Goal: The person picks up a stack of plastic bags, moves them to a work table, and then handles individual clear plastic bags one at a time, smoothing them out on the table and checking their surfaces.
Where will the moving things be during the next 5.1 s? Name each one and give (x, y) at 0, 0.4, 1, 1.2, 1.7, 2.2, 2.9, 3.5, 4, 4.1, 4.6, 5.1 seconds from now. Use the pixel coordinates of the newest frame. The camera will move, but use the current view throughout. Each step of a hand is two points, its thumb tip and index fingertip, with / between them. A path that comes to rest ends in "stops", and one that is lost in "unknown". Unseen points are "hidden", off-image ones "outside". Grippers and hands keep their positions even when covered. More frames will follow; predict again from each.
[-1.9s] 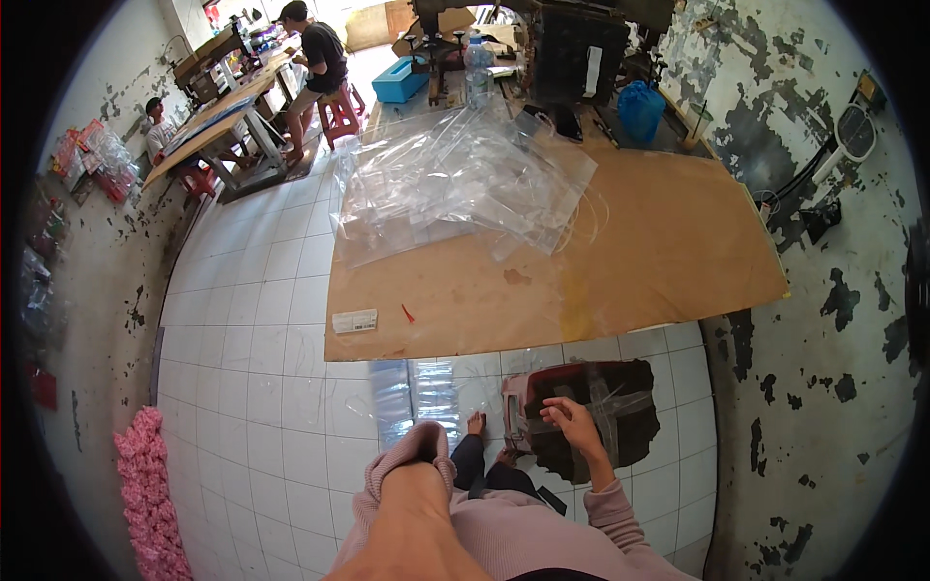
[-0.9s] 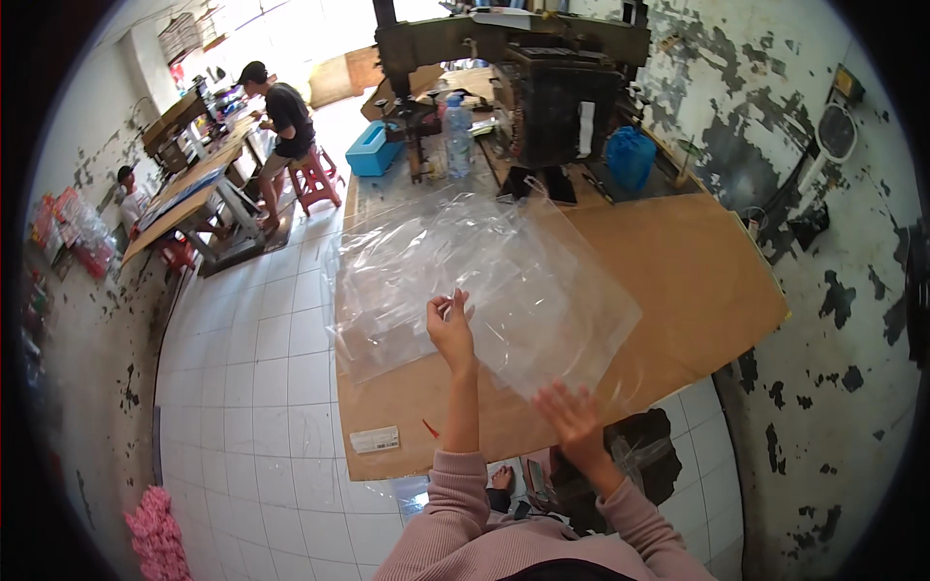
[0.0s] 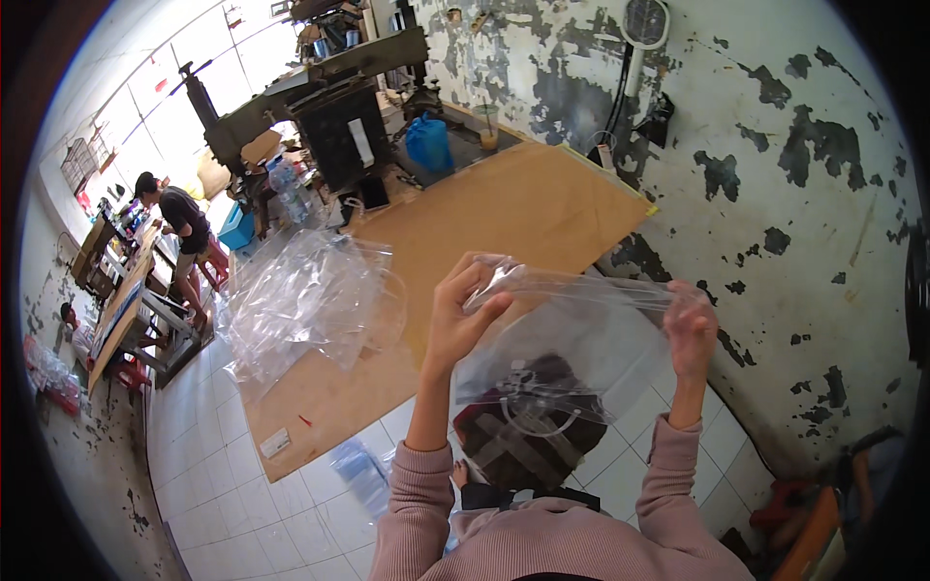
clear plastic bag with handles: (564, 341) (715, 354) (725, 363) (732, 357) (726, 384) (703, 414) (635, 454) (426, 389) (373, 344) (378, 334) (473, 338) (560, 368)
left hand: (514, 291)/(497, 287) (677, 298)/(669, 291) (694, 293)/(685, 292) (692, 321)/(683, 308) (677, 396)/(673, 372) (661, 406)/(663, 387) (610, 425)/(604, 417) (458, 364)/(457, 360) (443, 350)/(437, 353) (452, 346)/(444, 350) (529, 351)/(505, 346) (565, 351)/(555, 361)
right hand: (703, 320)/(684, 313) (793, 356)/(782, 353) (795, 376)/(788, 370) (799, 377)/(793, 365) (696, 400)/(703, 368) (692, 419)/(699, 408) (637, 443)/(634, 433) (528, 382)/(532, 375) (466, 359)/(490, 371) (472, 361)/(500, 371) (549, 362)/(572, 386) (578, 346)/(589, 362)

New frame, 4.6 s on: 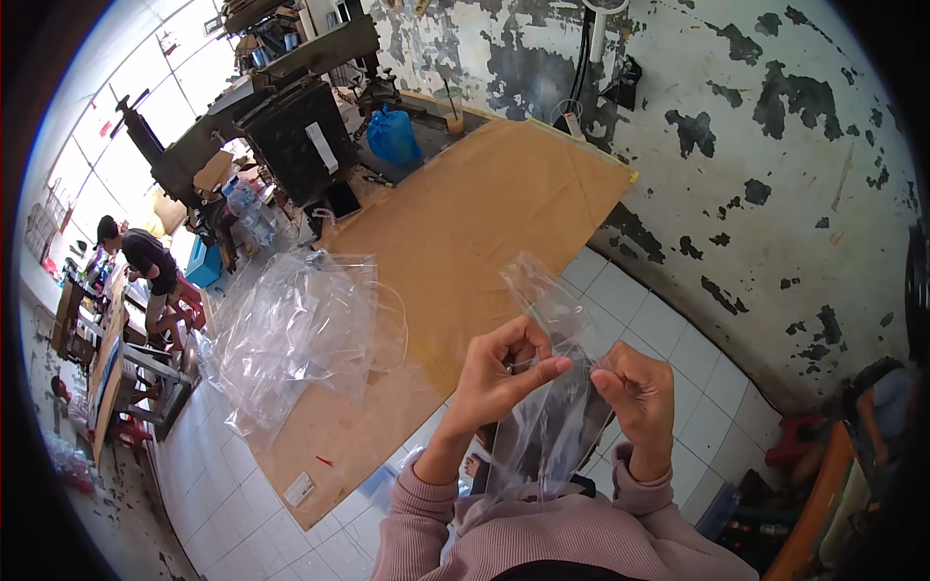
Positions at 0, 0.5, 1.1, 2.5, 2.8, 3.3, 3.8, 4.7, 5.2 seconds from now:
clear plastic bag with handles: (552, 392) (584, 396) (601, 379) (589, 335) (522, 300) (477, 283) (482, 285) (479, 289) (485, 293)
left hand: (567, 361)/(541, 360) (587, 343)/(578, 355) (609, 368)/(601, 372) (552, 317)/(516, 284) (423, 299)/(409, 275) (401, 262)/(392, 245) (455, 292)/(439, 269) (447, 276)/(435, 262) (418, 247)/(411, 254)
right hand: (594, 371)/(615, 388) (601, 338)/(614, 351) (618, 357)/(614, 352) (669, 265)/(659, 270) (604, 179)/(600, 187) (460, 255)/(466, 227) unknown

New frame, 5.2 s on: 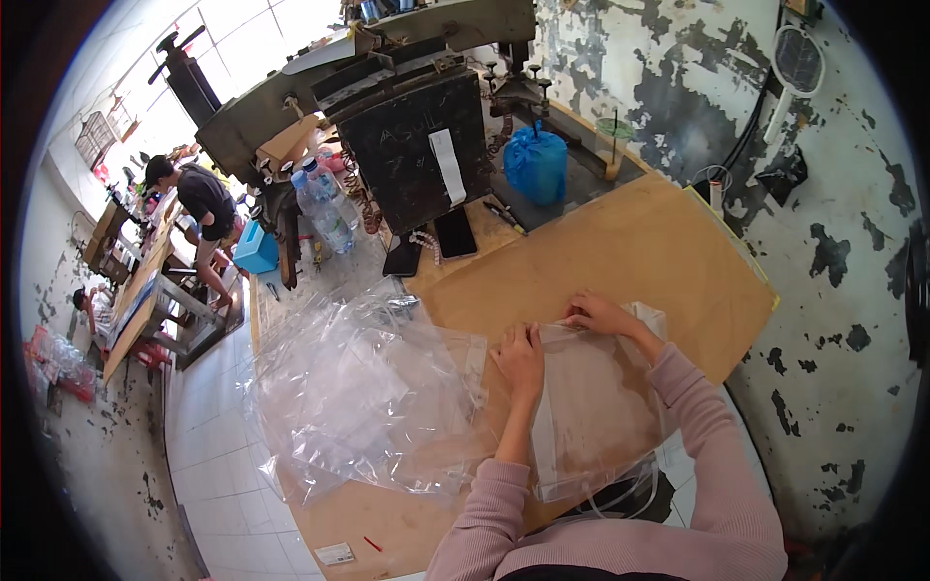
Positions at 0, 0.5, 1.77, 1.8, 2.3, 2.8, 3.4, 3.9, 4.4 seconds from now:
left hand: (535, 323)/(524, 327) (522, 319)/(516, 323) (565, 379)/(538, 351) (560, 376)/(530, 350) (500, 340)/(486, 344) (508, 346)/(505, 346) (505, 342)/(506, 332) (508, 336)/(506, 327) (520, 334)/(510, 333)
right hand: (568, 319)/(569, 312) (564, 306)/(571, 303) (520, 320)/(513, 314) (520, 320)/(513, 316) (514, 333)/(510, 332) (520, 331)/(521, 333) (522, 331)/(524, 335) (522, 325)/(524, 327) (523, 324)/(524, 324)

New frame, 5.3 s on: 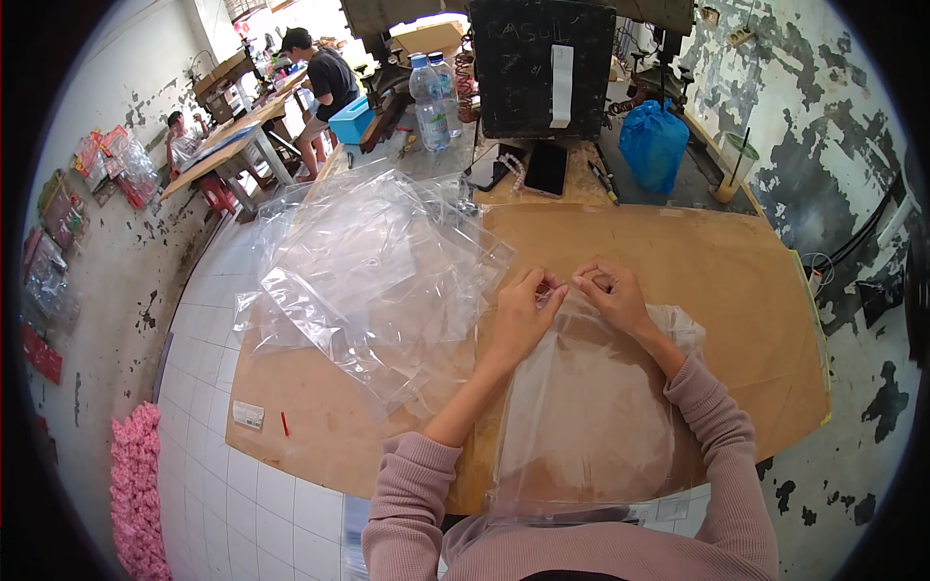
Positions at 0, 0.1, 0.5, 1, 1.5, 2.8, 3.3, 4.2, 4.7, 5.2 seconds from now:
clear plastic bag with handles: (593, 407) (592, 407) (593, 407) (593, 405) (601, 405) (615, 434) (610, 421) (602, 376) (606, 381) (626, 339)
left hand: (564, 286)/(553, 277) (563, 286)/(552, 280) (562, 289)/(558, 285) (560, 286)/(554, 272) (575, 266)/(587, 278) (655, 313)/(639, 318) (605, 303)/(607, 293) (585, 343)/(590, 293) (519, 431)/(516, 391) (592, 413)/(608, 365)
right hand: (577, 276)/(578, 277) (577, 275)/(575, 275) (576, 276)/(574, 279) (580, 272)/(580, 276) (602, 268)/(605, 260) (653, 320)/(658, 307) (625, 284)/(623, 275) (665, 327)/(676, 289) (669, 448)/(689, 414) (678, 357)/(677, 326)

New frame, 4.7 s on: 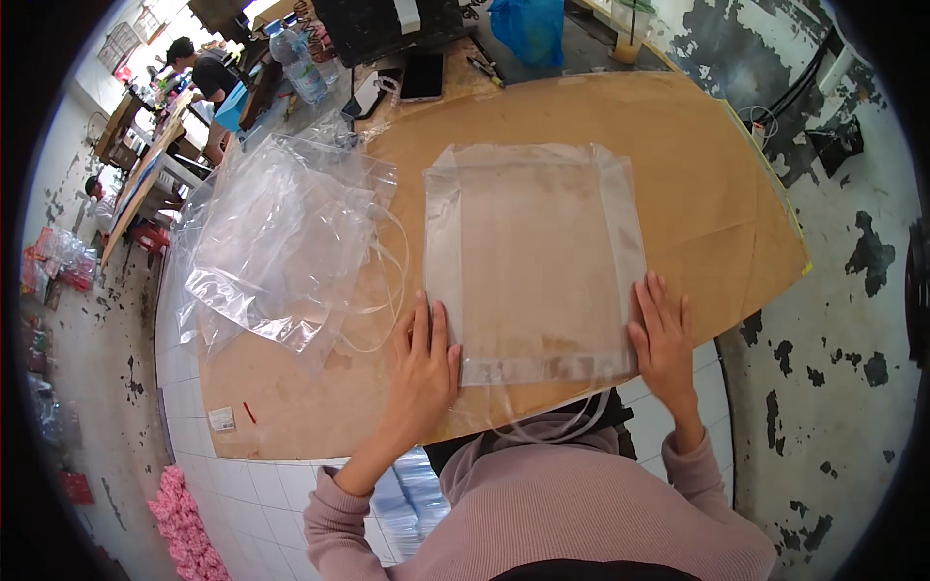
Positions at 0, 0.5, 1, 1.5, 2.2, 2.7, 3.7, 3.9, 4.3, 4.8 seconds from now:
clear plastic bag with handles: (533, 266) (543, 216) (543, 219) (553, 218) (536, 218) (529, 225) (477, 124) (464, 120) (474, 125) (474, 124)
left hand: (457, 342)/(439, 302) (529, 303)/(530, 247) (443, 330)/(476, 296) (467, 318)/(491, 292) (467, 313)/(490, 290) (473, 329)/(502, 303) (287, 59)/(294, 60) (288, 63)/(285, 68) (305, 54)/(309, 51) (310, 51)/(345, 19)
right hand: (631, 324)/(643, 282) (611, 223)/(600, 191) (678, 248)/(667, 210) (668, 284)/(665, 249) (671, 258)/(651, 224) (650, 266)/(642, 225) outside outside outside outside

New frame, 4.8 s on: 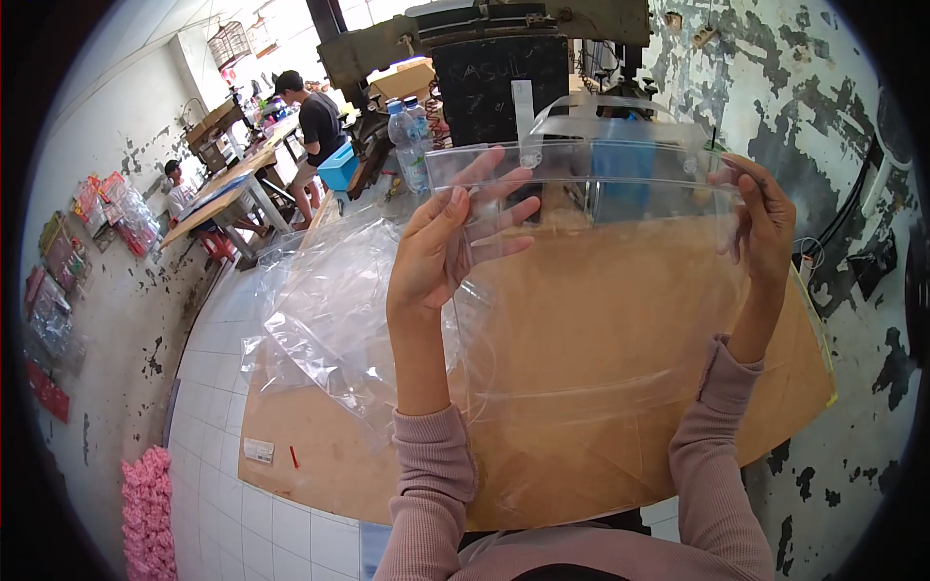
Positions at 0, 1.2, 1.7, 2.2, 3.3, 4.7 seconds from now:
clear plastic bag with handles: (584, 283) (598, 211) (610, 311) (608, 310) (608, 310) (819, 371)
left hand: (463, 180)/(489, 150) (496, 185)/(499, 166) (559, 306)/(544, 267) (590, 365)/(588, 320) (593, 372)/(600, 330) (809, 269)/(816, 271)
right hand: (748, 171)/(725, 154) (712, 194)/(709, 175) (673, 292)/(686, 275) (614, 385)/(617, 329) (632, 287)/(636, 255) (888, 393)/(883, 375)

